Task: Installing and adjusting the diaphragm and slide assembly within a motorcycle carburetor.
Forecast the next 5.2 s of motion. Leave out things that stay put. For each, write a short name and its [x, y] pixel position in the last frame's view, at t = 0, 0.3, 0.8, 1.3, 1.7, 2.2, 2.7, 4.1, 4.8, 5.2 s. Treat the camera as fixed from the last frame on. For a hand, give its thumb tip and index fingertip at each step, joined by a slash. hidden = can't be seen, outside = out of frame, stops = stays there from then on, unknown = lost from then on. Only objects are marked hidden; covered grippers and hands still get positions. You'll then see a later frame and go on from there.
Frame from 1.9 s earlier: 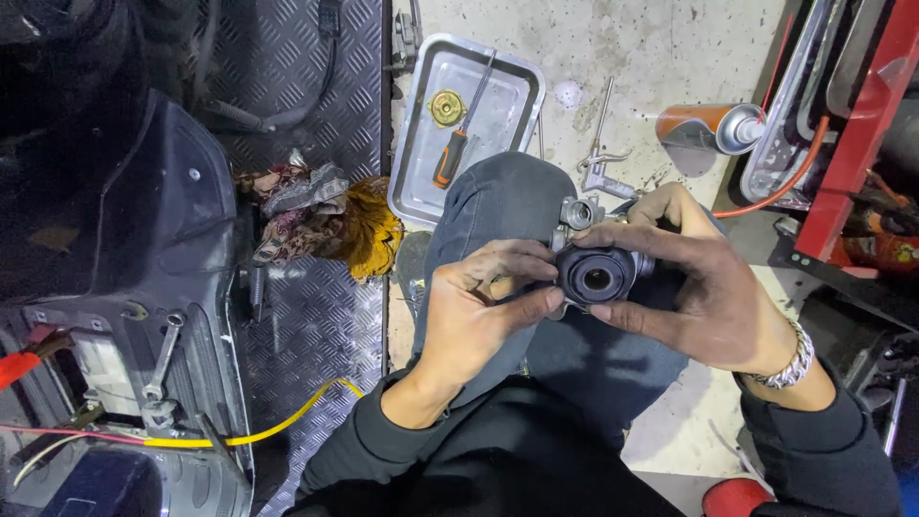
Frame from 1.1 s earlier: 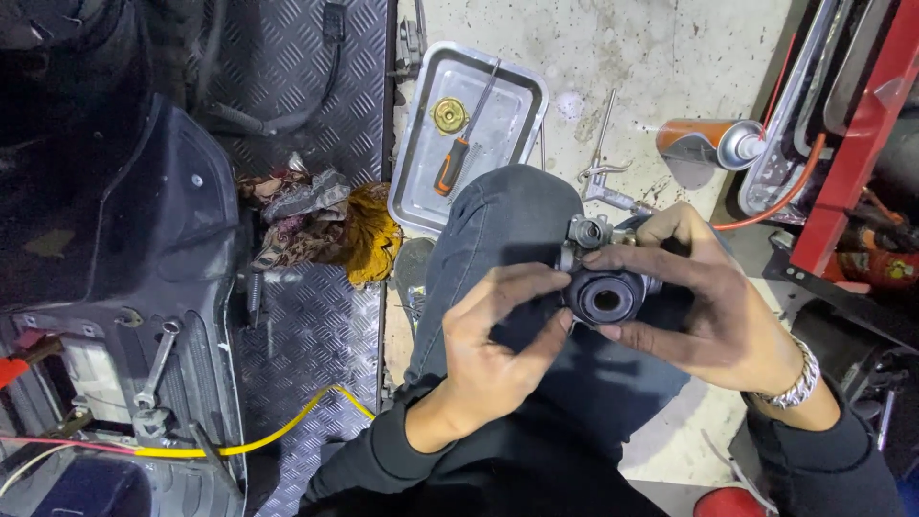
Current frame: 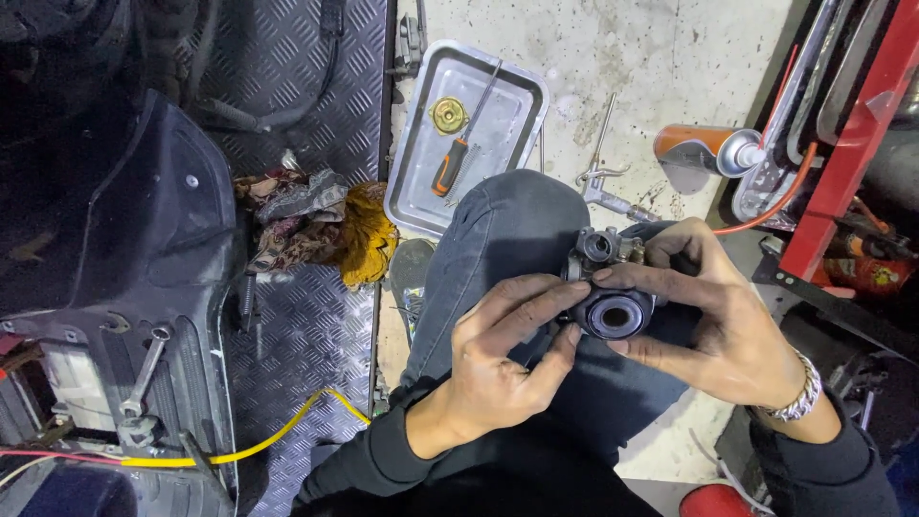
left hand: [572, 324]/[578, 287] [572, 324]/[577, 289] [567, 314]/[579, 288] [575, 307]/[569, 290] [580, 309]/[575, 302] [558, 335]/[578, 304] [577, 312]/[575, 307] stops

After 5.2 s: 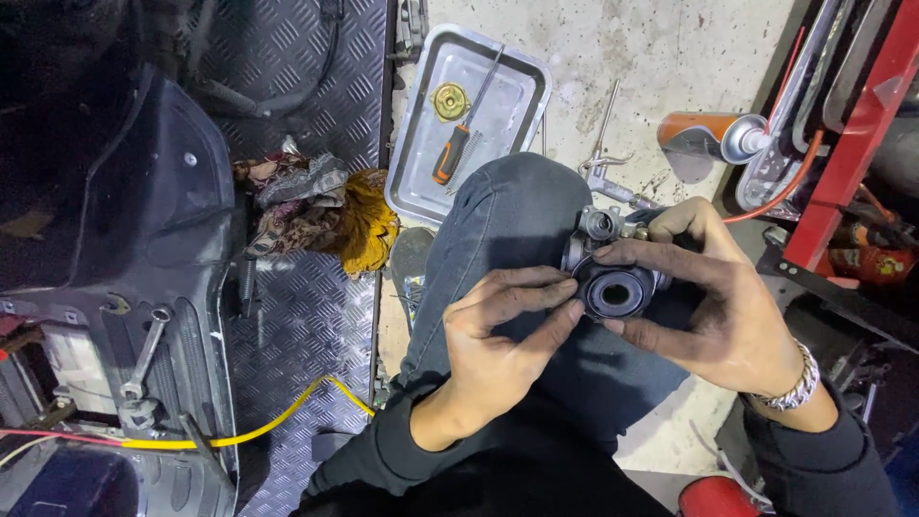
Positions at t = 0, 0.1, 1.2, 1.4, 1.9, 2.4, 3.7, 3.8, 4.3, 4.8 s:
carburetor with black diaphragm: [610, 273] [611, 273] [614, 269] [613, 270] [613, 267] [617, 265] [845, 214] [848, 217] [849, 205] [778, 188]
left hand: [580, 303]/[570, 291] [579, 302]/[569, 290] [585, 311]/[582, 294] [585, 313]/[572, 297] [586, 311]/[571, 295] [610, 340]/[584, 238] [785, 292]/[868, 155] [789, 291]/[873, 172] [800, 259]/[861, 172] [800, 178]/[816, 130]
right hand: [611, 323]/[606, 251] [611, 323]/[605, 250] [613, 322]/[609, 248] [613, 324]/[610, 251] [614, 325]/[610, 248] [624, 319]/[614, 213] [746, 282]/[881, 154] [752, 287]/[877, 162] [748, 271]/[869, 146] [732, 264]/[808, 126]

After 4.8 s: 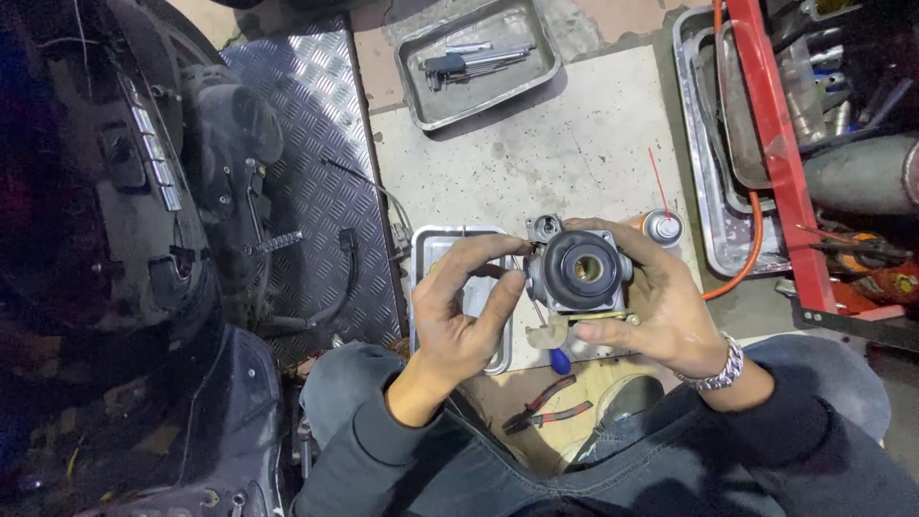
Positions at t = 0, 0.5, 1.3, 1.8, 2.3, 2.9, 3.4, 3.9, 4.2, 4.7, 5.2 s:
carburetor with black diaphragm: [579, 271] [574, 255] [570, 243] [552, 244] [530, 254] [528, 251] [529, 250] [527, 252] [526, 252] [525, 260] [515, 274]
long coil spring: hidden hidden hidden [450, 193] [480, 238] [506, 262] [511, 269] [507, 273] [507, 271] [551, 283] [538, 305]
left hand: [520, 273]/[516, 247] [429, 245]/[429, 246] [465, 290]/[469, 292] [414, 173]/[396, 159] [462, 232]/[443, 205] [502, 266]/[507, 240] [512, 277]/[507, 242] [513, 273]/[509, 250] [514, 275]/[511, 246] [461, 248]/[461, 237] [487, 268]/[484, 259]
right hand: [574, 332]/[580, 229] [562, 300]/[579, 213] [554, 292]/[571, 202] [539, 293]/[552, 204] [515, 300]/[525, 218] [513, 301]/[524, 217] [514, 298]/[522, 215] [510, 298]/[517, 219] [512, 301]/[520, 220] [518, 314]/[522, 228] [516, 329]/[514, 249]

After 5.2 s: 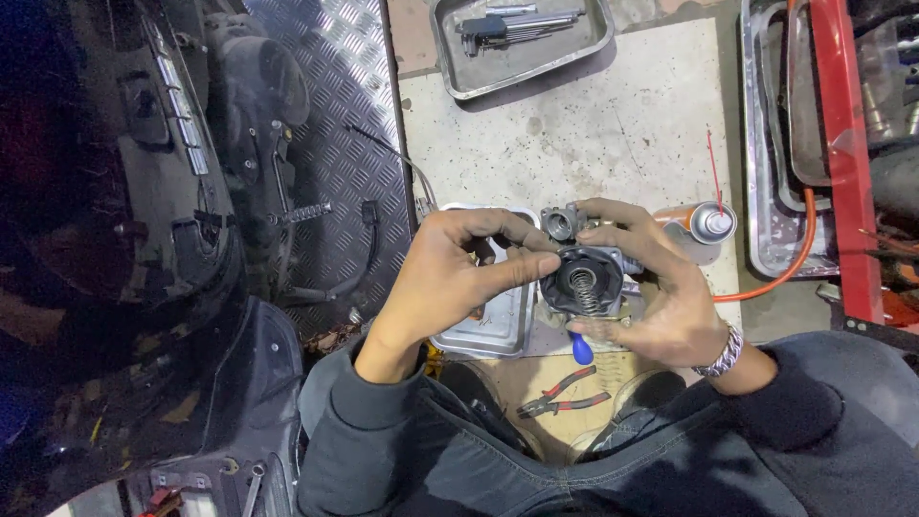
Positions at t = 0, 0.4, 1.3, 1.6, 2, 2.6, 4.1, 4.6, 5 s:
long coil spring: [590, 302] [578, 308] [554, 319] [562, 320] [559, 323] [570, 315] [548, 322] [553, 320] [585, 307]
left hand: [556, 263]/[551, 253] [561, 272]/[555, 255] [564, 254]/[552, 260] [563, 263]/[549, 265] [561, 269]/[559, 254] [564, 264]/[572, 247] [580, 268]/[571, 246] [588, 261]/[578, 241] [573, 253]/[572, 248]
right hand: [574, 329]/[578, 242] [569, 328]/[575, 241] [563, 333]/[568, 249] [563, 329]/[567, 252] [568, 328]/[568, 252] [572, 319]/[581, 243] [572, 317]/[576, 245] [604, 269]/[577, 245] [609, 266]/[589, 254]

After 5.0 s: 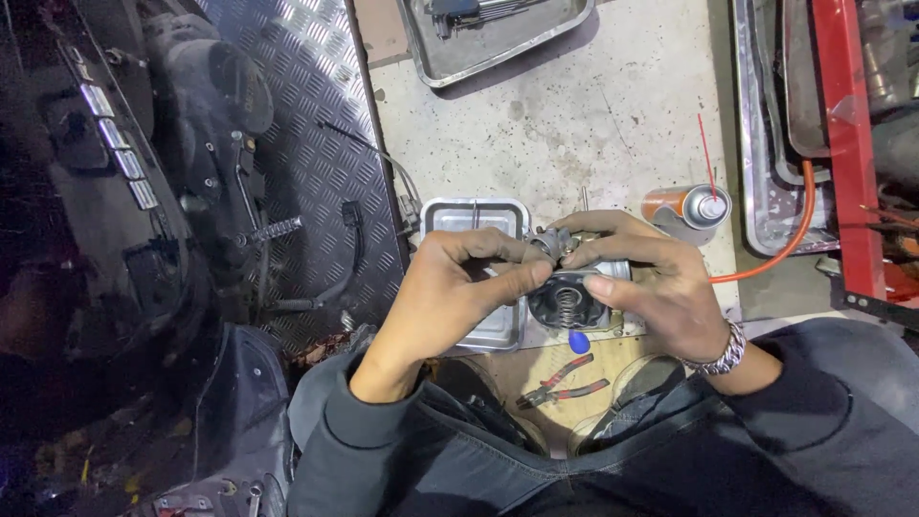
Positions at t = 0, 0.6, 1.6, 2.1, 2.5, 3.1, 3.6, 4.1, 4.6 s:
carburetor with black diaphragm: [570, 279] [572, 277] [591, 260] stops
long coil spring: [566, 325] [555, 342] [600, 321] [590, 329] [591, 327] [589, 331] [614, 316] [616, 314] [622, 301]
left hand: [548, 272]/[548, 263] [557, 288]/[549, 276] [560, 264]/[553, 253] [564, 278]/[553, 258] [575, 272]/[565, 254] [574, 270]/[567, 251] [564, 265]/[559, 245] [576, 265]/[565, 241] [578, 260]/[568, 237]
right hand: [589, 281]/[568, 265] [586, 292]/[570, 272] [606, 256]/[606, 247] [600, 265]/[607, 249] [604, 262]/[608, 249] [592, 266]/[602, 251] [603, 248]/[613, 244] [611, 244]/[621, 238] [612, 234]/[622, 233]

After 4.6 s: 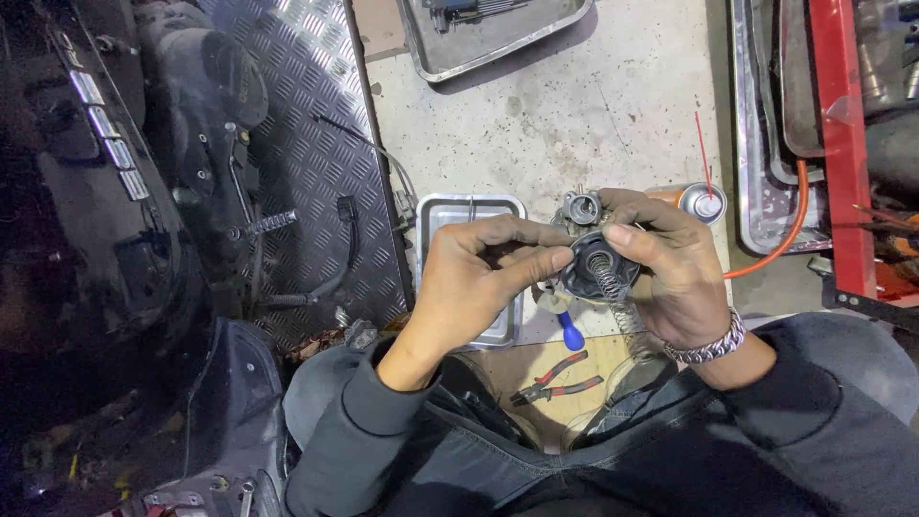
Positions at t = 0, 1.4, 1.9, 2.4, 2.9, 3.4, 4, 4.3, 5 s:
long coil spring: [619, 299] [609, 310] [594, 322] [593, 328] [599, 319] [633, 302] [633, 278] [643, 273] [619, 265]
left hand: [577, 257]/[567, 234] [575, 274]/[578, 257] [574, 267]/[560, 255] [576, 271]/[564, 256] [574, 258]/[566, 244] [568, 268]/[565, 241] [567, 269]/[572, 262] [572, 270]/[565, 246] [573, 263]/[562, 242]
right hand: [611, 232]/[620, 231] [616, 243]/[625, 237] [599, 260]/[615, 249] [594, 266]/[610, 255] [593, 247]/[609, 242] [608, 231]/[624, 232] [604, 227]/[608, 228] [608, 221]/[612, 220] [618, 215]/[629, 210]

